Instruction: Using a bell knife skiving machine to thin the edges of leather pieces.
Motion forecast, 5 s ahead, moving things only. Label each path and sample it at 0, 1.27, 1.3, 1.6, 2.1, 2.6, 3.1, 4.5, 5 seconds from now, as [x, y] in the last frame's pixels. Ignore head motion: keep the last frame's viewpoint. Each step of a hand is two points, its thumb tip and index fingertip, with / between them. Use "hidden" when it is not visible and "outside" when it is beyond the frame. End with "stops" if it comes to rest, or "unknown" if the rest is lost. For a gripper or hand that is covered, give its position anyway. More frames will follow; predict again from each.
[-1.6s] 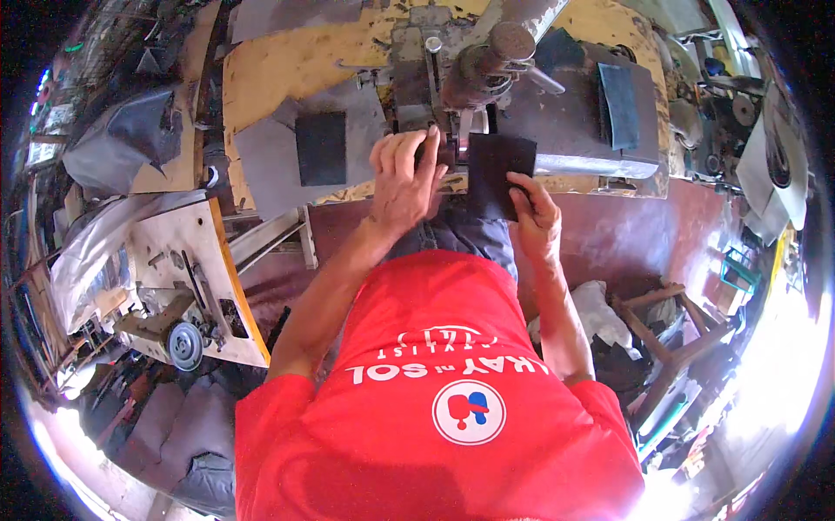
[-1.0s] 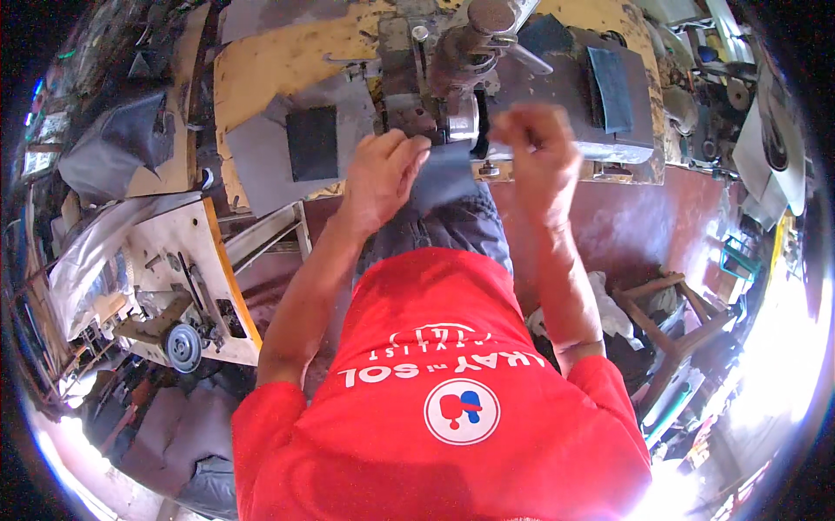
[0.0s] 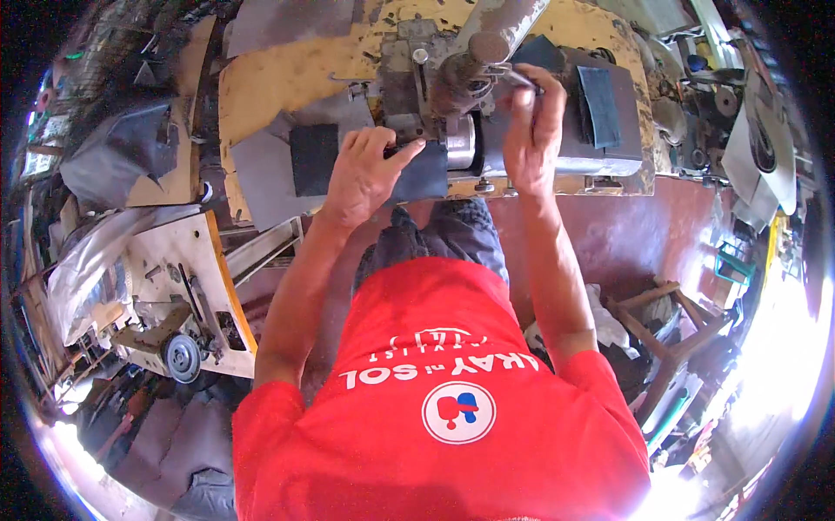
dark rectangular leather piece: [412, 171] [651, 116] [658, 105] [596, 101] stops
dark rectangular leather piece: [314, 159] [314, 159] [314, 159] [314, 159] [314, 159] [320, 165] [388, 195] [416, 180] [421, 175]
left hand: [398, 165]/[418, 142] [354, 154]/[333, 123] [340, 150]/[317, 123] [314, 152]/[291, 135] [313, 149]/[282, 136] [300, 144]/[297, 139] [365, 157]/[362, 144] [421, 163]/[426, 143] [427, 160]/[435, 138]
right hand: [518, 95]/[525, 81] [646, 165]/[666, 148] [660, 157]/[673, 140] [632, 149]/[619, 119] [716, 143]/[718, 120] [542, 176]/[535, 156] [426, 200]/[433, 178] [545, 47]/[575, 67] [528, 77]/[521, 68]

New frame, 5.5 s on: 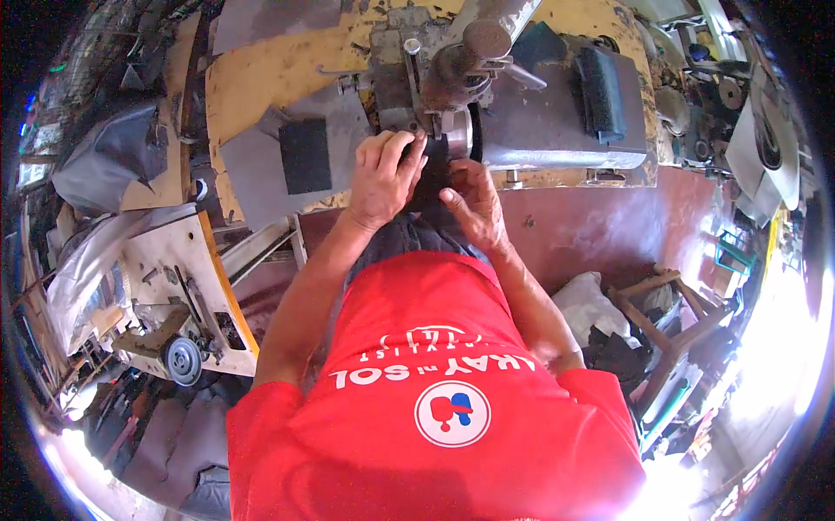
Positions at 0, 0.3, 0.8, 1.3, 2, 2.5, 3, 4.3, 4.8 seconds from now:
dark rectangular leather piece: [428, 178] [475, 170] [434, 190] [416, 169] [417, 168] [490, 164] [432, 193] [420, 177] [422, 174]
metal lever of the skiving machine: [524, 76] [524, 76] [524, 76] [525, 58] [526, 75] stops
left hand: [420, 161]/[424, 135] [420, 164]/[426, 136] [421, 193]/[434, 162] [413, 154]/[420, 137] [417, 165]/[423, 136] [418, 167]/[422, 136] [426, 195]/[435, 170] [413, 158]/[415, 134] [412, 169]/[419, 136]
right hand: [443, 191]/[455, 162] [489, 190]/[508, 169] [448, 181]/[448, 169] [537, 39]/[561, 46] [437, 196]/[447, 167] [518, 192]/[522, 178] [447, 200]/[440, 181] [469, 184]/[490, 157] [432, 192]/[432, 182]

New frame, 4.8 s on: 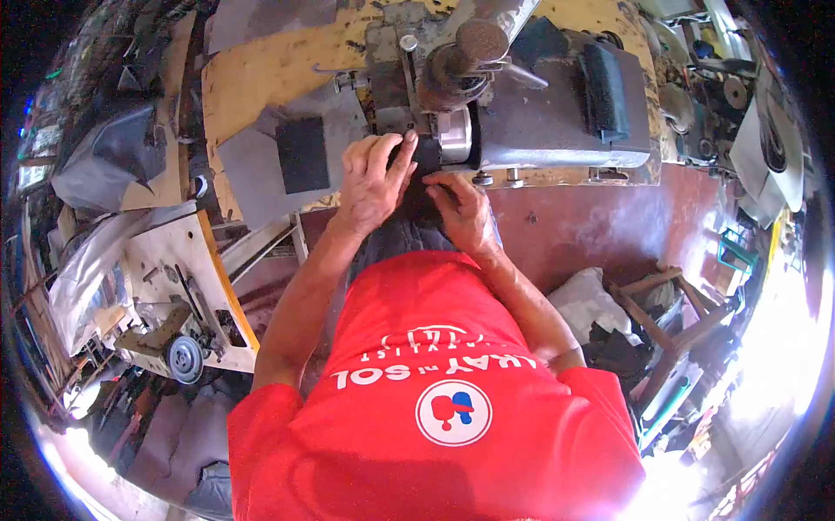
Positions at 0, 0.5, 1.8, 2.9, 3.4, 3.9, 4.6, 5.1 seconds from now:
dark rectangular leather piece: [420, 173] [512, 174] [435, 229] [413, 162] [409, 162] [413, 167] stops
metal lever of the skiving machine: [526, 77] [526, 77] [526, 77] [521, 55] [521, 71] [521, 71] [523, 55] [518, 75]
left hand: [411, 168]/[416, 135] [430, 186]/[420, 143] [424, 213]/[428, 167] [419, 144]/[412, 134] [411, 164]/[412, 136] [410, 162]/[417, 132] stops
right hand: [431, 192]/[430, 181] [523, 195]/[533, 180] [468, 251]/[464, 237] [513, 61]/[530, 48] [435, 206]/[446, 178] [429, 187]/[429, 171] [538, 49]/[544, 42] [446, 190]/[464, 153]

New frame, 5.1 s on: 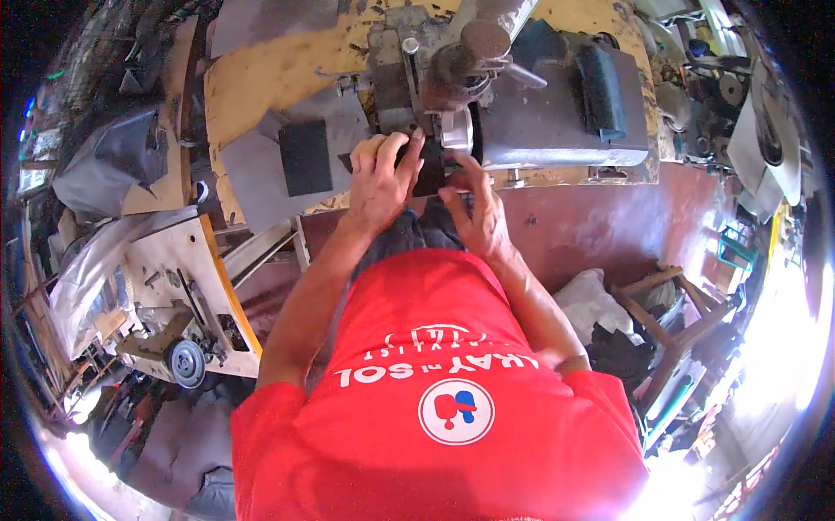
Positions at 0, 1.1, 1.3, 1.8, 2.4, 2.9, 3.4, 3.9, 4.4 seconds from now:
dark rectangular leather piece: [600, 91] [600, 91] [600, 91] [600, 91] [600, 91] [600, 91] [567, 90] [641, 116] [721, 293]
dark rectangular leather piece: [420, 168] [538, 149] [545, 153] [561, 160] [575, 181] [593, 249] [656, 284] [670, 287] [726, 304]
left hand: [418, 165]/[422, 135] [498, 122]/[528, 129] [529, 131]/[545, 122] [549, 148]/[561, 133] [481, 184]/[494, 166] [558, 175]/[570, 167] [582, 75]/[570, 36] [648, 92]/[646, 83] [732, 290]/[740, 292]
right hand: [448, 190]/[465, 154] [512, 230]/[509, 207] [518, 243]/[521, 228] [565, 202]/[558, 187] [618, 196]/[620, 189] [609, 271]/[606, 260] [657, 302]/[662, 297] [672, 298]/[682, 284] [713, 304]/[730, 302]

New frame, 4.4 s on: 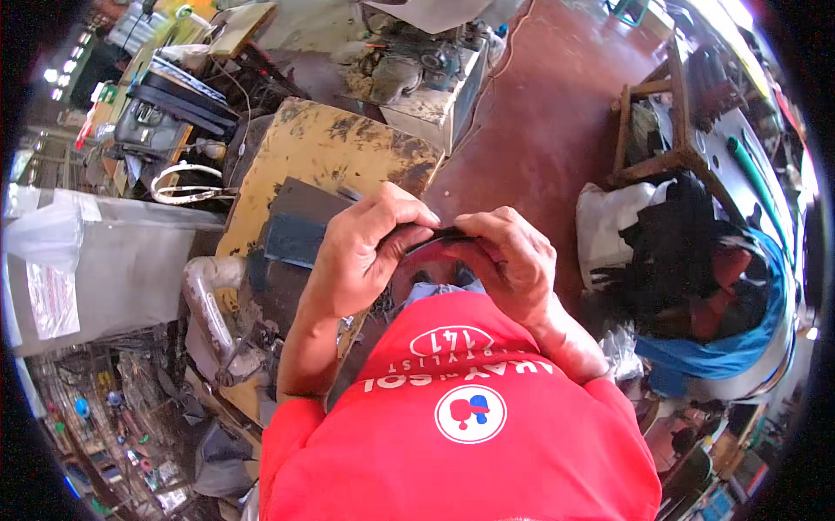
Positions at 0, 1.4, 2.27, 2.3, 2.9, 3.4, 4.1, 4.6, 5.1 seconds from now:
dark rectangular leather piece: [441, 236] [482, 231] [457, 235] [454, 234] [367, 255] [294, 247] [290, 242] [270, 287] [270, 287]
dark rectangular leather piece: [450, 238] [490, 235] [463, 244] [460, 242] [381, 254] [307, 234] [311, 197] [308, 210] [289, 231]
left hand: [424, 230]/[427, 217] [468, 237]/[479, 210] [451, 225]/[449, 217] [451, 221]/[448, 215] [339, 241]/[324, 220] [305, 439]/[296, 435] [294, 414]/[290, 414] [293, 380]/[278, 386] [286, 390]/[281, 397]
right hand: [451, 255]/[460, 222] [479, 264]/[488, 240] [461, 248]/[472, 236] [461, 245]/[471, 234] [397, 233]/[392, 223] [314, 222]/[306, 209] [319, 228]/[332, 191] [296, 220]/[302, 199] [289, 252]/[289, 224]

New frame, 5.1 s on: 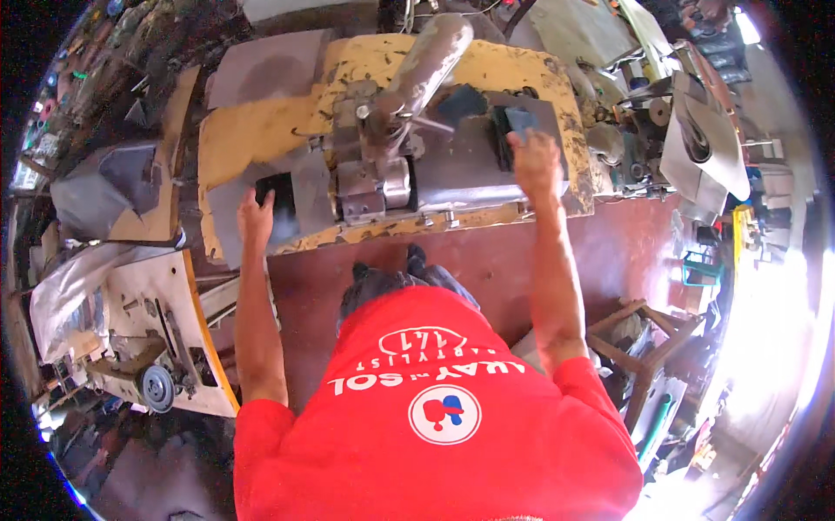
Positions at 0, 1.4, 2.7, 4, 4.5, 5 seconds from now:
dark rectangular leather piece: [277, 206] [336, 227] [355, 219] [399, 215] [341, 236] [363, 215]
metal lever of the skiving machine: [434, 125] hidden [435, 106] [445, 125] [445, 125] [439, 117]
left hand: [272, 195]/[257, 195] [320, 208]/[336, 193] [343, 199]/[342, 188] [372, 210]/[375, 183] [391, 268]/[412, 235] [364, 198]/[363, 189]
right hand: [511, 137]/[530, 127] [397, 111]/[398, 79] [449, 86]/[460, 90] [418, 223]/[417, 215] [395, 262]/[384, 245] [440, 119]/[448, 123]

